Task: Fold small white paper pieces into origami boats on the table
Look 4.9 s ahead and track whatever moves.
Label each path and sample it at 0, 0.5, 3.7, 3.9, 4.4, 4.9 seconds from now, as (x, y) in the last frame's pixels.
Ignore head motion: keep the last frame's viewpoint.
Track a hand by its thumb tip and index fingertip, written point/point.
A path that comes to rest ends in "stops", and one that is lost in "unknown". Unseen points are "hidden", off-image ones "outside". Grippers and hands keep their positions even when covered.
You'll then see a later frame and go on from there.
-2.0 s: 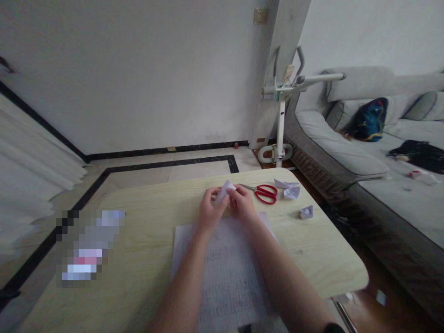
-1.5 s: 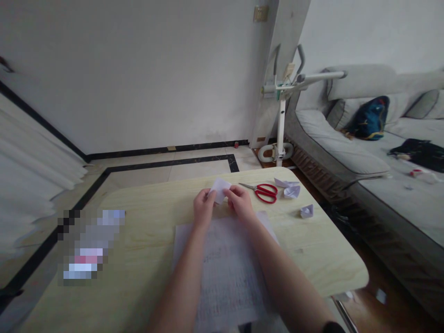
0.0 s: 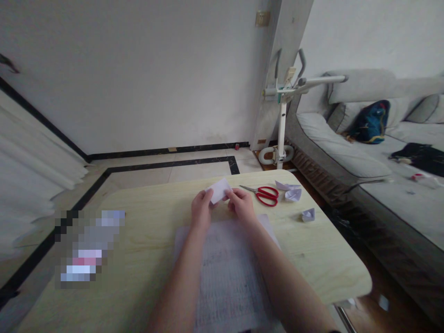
small white folded paper: (219, 191) (214, 190) (210, 188) (212, 187) (226, 198) (224, 189)
left hand: (213, 191)/(214, 193) (216, 192)/(217, 193) (212, 191)/(212, 193) (215, 193)/(218, 193) (224, 195)/(226, 201) (223, 195)/(224, 195)
right hand: (228, 190)/(226, 198) (225, 193)/(224, 200) (276, 269)/(255, 249) (246, 193)/(243, 190) (229, 196)/(233, 204) (233, 186)/(233, 188)

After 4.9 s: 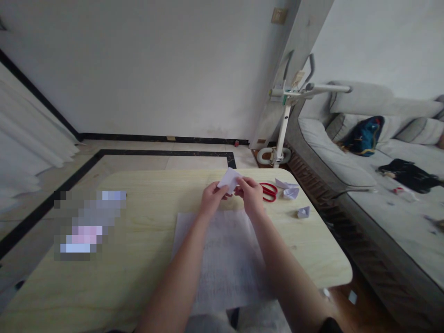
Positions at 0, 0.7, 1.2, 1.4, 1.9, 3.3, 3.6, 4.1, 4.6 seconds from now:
small white folded paper: (230, 180) (224, 186) (224, 188) (227, 186) (230, 184) (229, 180) stops
right hand: (239, 178)/(238, 181) (229, 187)/(231, 195) (232, 185)/(232, 192) (235, 183)/(234, 190) (239, 181)/(236, 188) (238, 182)/(236, 189) (238, 181)/(237, 189) (236, 182)/(235, 190) (238, 182)/(237, 182)

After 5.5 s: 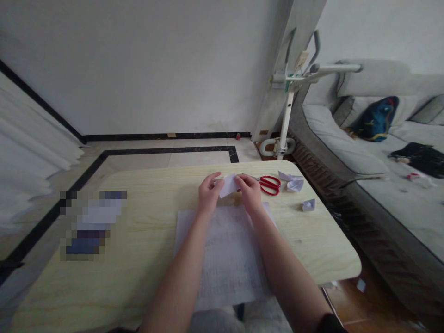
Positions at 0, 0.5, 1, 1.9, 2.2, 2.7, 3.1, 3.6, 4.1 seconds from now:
small white folded paper: (228, 185) (228, 185) (228, 184) (219, 179) (217, 179) (214, 175) (210, 173) stops
red-handled scissors: (265, 184) (265, 184) (265, 184) (261, 183) (260, 184) (260, 180) (237, 194) stops
left hand: (224, 180)/(222, 175) (224, 179)/(224, 180) (222, 179)/(222, 185) (218, 178)/(216, 178) (215, 177)/(215, 176) (220, 178)/(219, 179) (216, 176)/(217, 179) stops
right hand: (237, 177)/(234, 180) (237, 178)/(235, 179) (236, 179)/(234, 180) (264, 184)/(265, 182) (264, 185)/(269, 185) (263, 187)/(264, 180) (236, 201)/(236, 195) (232, 199)/(231, 194) (232, 203)/(231, 193)

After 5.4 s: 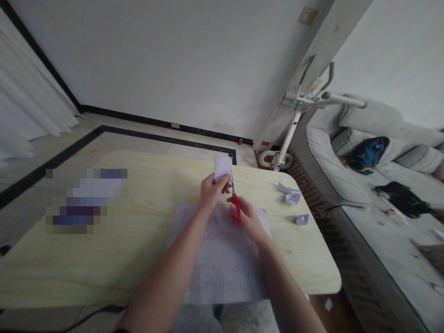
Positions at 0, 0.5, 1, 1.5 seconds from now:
right hand: (231, 205)/(227, 202) (230, 206)/(227, 201) (231, 205)/(227, 201) (239, 203)/(236, 198)

